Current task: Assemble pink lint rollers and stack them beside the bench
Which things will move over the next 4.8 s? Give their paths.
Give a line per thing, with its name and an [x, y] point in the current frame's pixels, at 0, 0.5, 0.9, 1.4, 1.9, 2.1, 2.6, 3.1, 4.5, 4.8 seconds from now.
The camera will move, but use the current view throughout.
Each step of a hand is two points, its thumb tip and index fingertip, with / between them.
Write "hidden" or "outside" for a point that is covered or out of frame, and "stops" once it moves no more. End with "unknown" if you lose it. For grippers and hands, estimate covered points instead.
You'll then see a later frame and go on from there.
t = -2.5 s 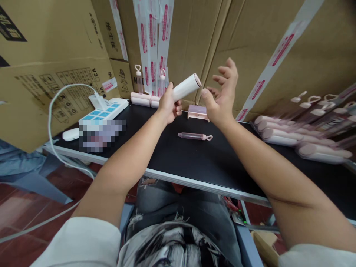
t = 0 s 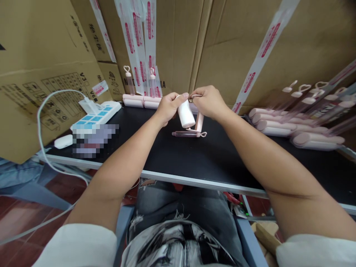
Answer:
white adhesive roll: [186, 114] [187, 113] [193, 113] [204, 121] [200, 125] [202, 123] [204, 121] [177, 110] [177, 107] [179, 112]
pink roller frame: [199, 119] [198, 120] [204, 120] [221, 126] [218, 128] [217, 126] [213, 128] [189, 110] [188, 111] [189, 117]
translucent roller handle: [188, 134] [188, 134] [188, 134] [188, 134] [188, 134] [188, 134] [188, 134] [189, 130] [199, 121] [198, 125]
left hand: [189, 92]/[180, 102] [193, 92]/[187, 101] [202, 98]/[193, 99] [216, 108]/[204, 108] [212, 119]/[206, 103] [210, 125]/[208, 99] [209, 126]/[209, 96] [187, 96]/[183, 95] [196, 106]/[186, 97] [197, 111]/[187, 102]
right hand: [191, 98]/[189, 100] [192, 93]/[190, 94] [199, 95]/[199, 98] [212, 101]/[212, 105] [211, 109]/[211, 108] [217, 107]/[211, 106] [219, 105]/[211, 103] [193, 133]/[190, 131] [202, 121]/[195, 126] [200, 123]/[195, 128]

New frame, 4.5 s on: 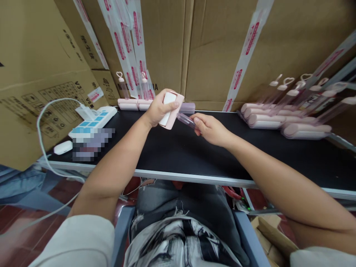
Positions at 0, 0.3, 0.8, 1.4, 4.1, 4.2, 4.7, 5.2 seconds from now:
white adhesive roll: [167, 108] [170, 113] [205, 74] [188, 93] hidden hidden hidden hidden
pink roller frame: [175, 111] [177, 117] [209, 83] [195, 98] [276, 125] stops
translucent roller handle: [187, 120] [187, 124] [213, 99] [205, 109] [291, 110] stops
translucent purple roller cover: [188, 108] [188, 108] [188, 108] [172, 98] [277, 132] stops
white adhesive roll: hidden hidden hidden hidden hidden hidden [186, 104] [182, 111]
pink roller frame: [146, 102] [146, 102] [146, 102] [146, 102] [152, 103] [155, 103] [182, 101] [176, 106]
translucent roller handle: [145, 89] [145, 89] [145, 89] [145, 89] [145, 87] [148, 88] [167, 94] [160, 94]
translucent purple roller cover: [145, 108] [145, 108] [145, 108] [145, 108] [153, 107] [155, 108] [196, 106] [198, 110]
pink heart-shaped handle cap: [144, 76] [144, 76] [144, 76] [144, 76] [143, 76] [146, 78] [155, 87] [151, 83]
left hand: [184, 106]/[175, 98] [186, 110]/[178, 102] [184, 106]/[184, 101] [174, 104]/[170, 104] [159, 98]/[155, 91] [158, 100]/[155, 95] [178, 93]/[176, 102] [175, 98]/[170, 103]
right hand: [191, 120]/[187, 125] [190, 122]/[187, 127] [204, 104]/[206, 104] [202, 115]/[200, 113] [210, 116]/[213, 105] [198, 121]/[200, 109] [193, 105]/[198, 107] [198, 114]/[200, 104]

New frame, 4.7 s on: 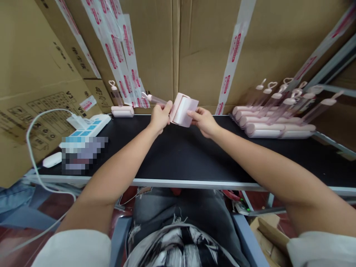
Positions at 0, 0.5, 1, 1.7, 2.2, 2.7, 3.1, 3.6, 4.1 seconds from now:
white adhesive roll: [179, 110] [175, 116] [196, 116] [181, 125] [176, 121] [190, 114] [189, 126] [191, 129] [200, 121]
pink roller frame: [175, 108] [168, 113] [189, 113] [176, 135] [171, 133] [174, 133] [154, 132] [145, 129] [145, 129]
translucent roller handle: [159, 102] [154, 102] [170, 114] [161, 144] [157, 141] [160, 144] [145, 143] stops
translucent purple roller cover: [187, 112] [192, 115] [194, 115] [197, 115] stops
pink heart-shaped handle cap: [147, 96] [145, 92] [160, 110] [150, 154] [145, 150] [149, 157] [136, 154] hidden hidden
left hand: [171, 100]/[169, 108] [168, 105]/[164, 110] [186, 116]/[178, 123] [181, 107]/[173, 115] [181, 110]/[170, 111] [175, 114]/[167, 118] [151, 123]/[147, 124] [179, 130]/[183, 124] [181, 134]/[182, 130]
right hand: [186, 111]/[191, 112] [192, 118]/[193, 109] [186, 118]/[192, 109] [172, 130]/[173, 118] [170, 124]/[170, 115] [187, 104]/[187, 113] [190, 126]/[187, 123] [193, 132]/[183, 127] [200, 123]/[193, 118]

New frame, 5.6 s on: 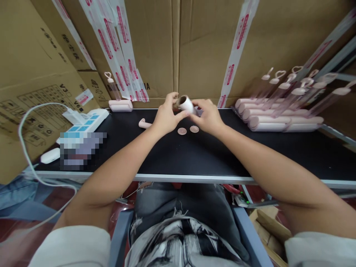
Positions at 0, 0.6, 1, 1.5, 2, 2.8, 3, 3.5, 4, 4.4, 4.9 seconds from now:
white adhesive roll: [187, 106] [216, 102] [215, 102] [216, 99] stops
pink roller frame: [145, 124] [145, 124] [145, 124] [158, 127] [165, 106] [156, 96] [145, 86] [164, 97] [173, 108] [130, 79] [168, 104]
translucent roller handle: [144, 137] [144, 137] [144, 137] [144, 137] [179, 114] [181, 95] [163, 86] [178, 103] [187, 111] [214, 89] [196, 106]
pink heart-shaped handle cap: hidden [138, 146] [138, 146] [137, 149] [156, 133] [201, 95] [201, 104] [200, 111] [201, 111] [201, 111] hidden
left hand: [185, 113]/[179, 95] [215, 138]/[203, 123] [218, 124]/[202, 114] [156, 126]/[156, 126] [171, 104]/[164, 103] [161, 84]/[159, 91] [150, 80]/[152, 79] [172, 101]/[173, 94] [181, 113]/[185, 109] [149, 82]/[153, 75] [176, 105]/[176, 99]
right hand: [188, 113]/[189, 105] [210, 108]/[215, 103] [211, 108]/[215, 103] [223, 96]/[227, 87] [182, 123]/[182, 122] [204, 94]/[198, 97] [197, 115]/[202, 112] [200, 113]/[200, 116] [184, 119]/[182, 115] [207, 95]/[206, 91] [192, 110]/[196, 112]

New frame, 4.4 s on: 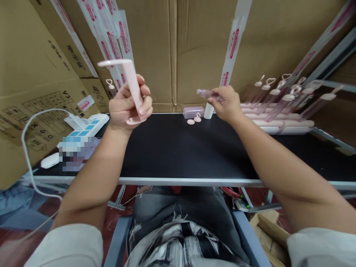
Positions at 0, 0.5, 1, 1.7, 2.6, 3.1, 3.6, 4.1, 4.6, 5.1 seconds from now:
pink roller frame: [132, 88] [167, 109] [179, 108] [194, 111] [198, 113] [198, 114] [199, 114] [200, 112] [193, 114] [193, 114]
translucent roller handle: [210, 95] [194, 111] [197, 109] [200, 112] [196, 107] [194, 105] stops
pink roller frame: [120, 106] [120, 106] [120, 106] [120, 106] [120, 106] [120, 106] [120, 106] [120, 106] [120, 106] [155, 105]
translucent roller handle: [112, 88] [112, 88] [112, 88] [112, 88] [112, 88] [112, 88] [112, 88] [112, 88] [112, 88] [141, 88]
translucent purple roller cover: [121, 112] [121, 112] [121, 112] [121, 112] [121, 112] [121, 112] [121, 112] [121, 112] [121, 112] [158, 111]
left hand: [149, 89]/[153, 82] [174, 110]/[175, 104] [173, 117]/[174, 109] [189, 112]/[190, 108] [196, 118]/[190, 119] [191, 117]/[188, 116] [192, 114]/[189, 113] [195, 115]/[189, 111] [131, 90]/[130, 91] [153, 98]/[145, 99]
right hand: [204, 100]/[203, 96] [190, 114]/[194, 116] [199, 111]/[198, 112] [202, 119]/[196, 118] [201, 119]/[198, 119] [201, 119]/[197, 117] [199, 118]/[195, 116] [215, 107]/[209, 105] [214, 105]/[208, 104] [188, 114]/[187, 110]

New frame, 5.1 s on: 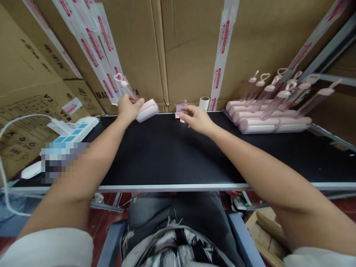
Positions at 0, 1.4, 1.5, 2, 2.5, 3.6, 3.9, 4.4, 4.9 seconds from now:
white adhesive roll: hidden [161, 107] [171, 107] [166, 118] [162, 130] [168, 117] [170, 116] [171, 127] [170, 133]
pink roller frame: [145, 108] [128, 109] [143, 108] hidden hidden [141, 113] [137, 116] [133, 119] [130, 121]
translucent roller handle: [128, 90] [104, 107] [119, 110] hidden hidden [131, 130] [121, 129] [111, 129] [115, 128]
left hand: [143, 101]/[134, 102] [141, 94]/[148, 106] [158, 105]/[157, 122] [164, 118]/[161, 122] [158, 114]/[150, 120] [132, 102]/[125, 113] [149, 118]/[142, 123] [147, 121]/[146, 124] [161, 135]/[164, 132]
right hand: [179, 116]/[178, 111] [148, 112]/[152, 105] [156, 116]/[164, 109] [154, 139]/[157, 128] [152, 138]/[155, 128] [159, 125]/[165, 115] [160, 124]/[169, 116] [170, 137]/[170, 129] [171, 143]/[168, 135]

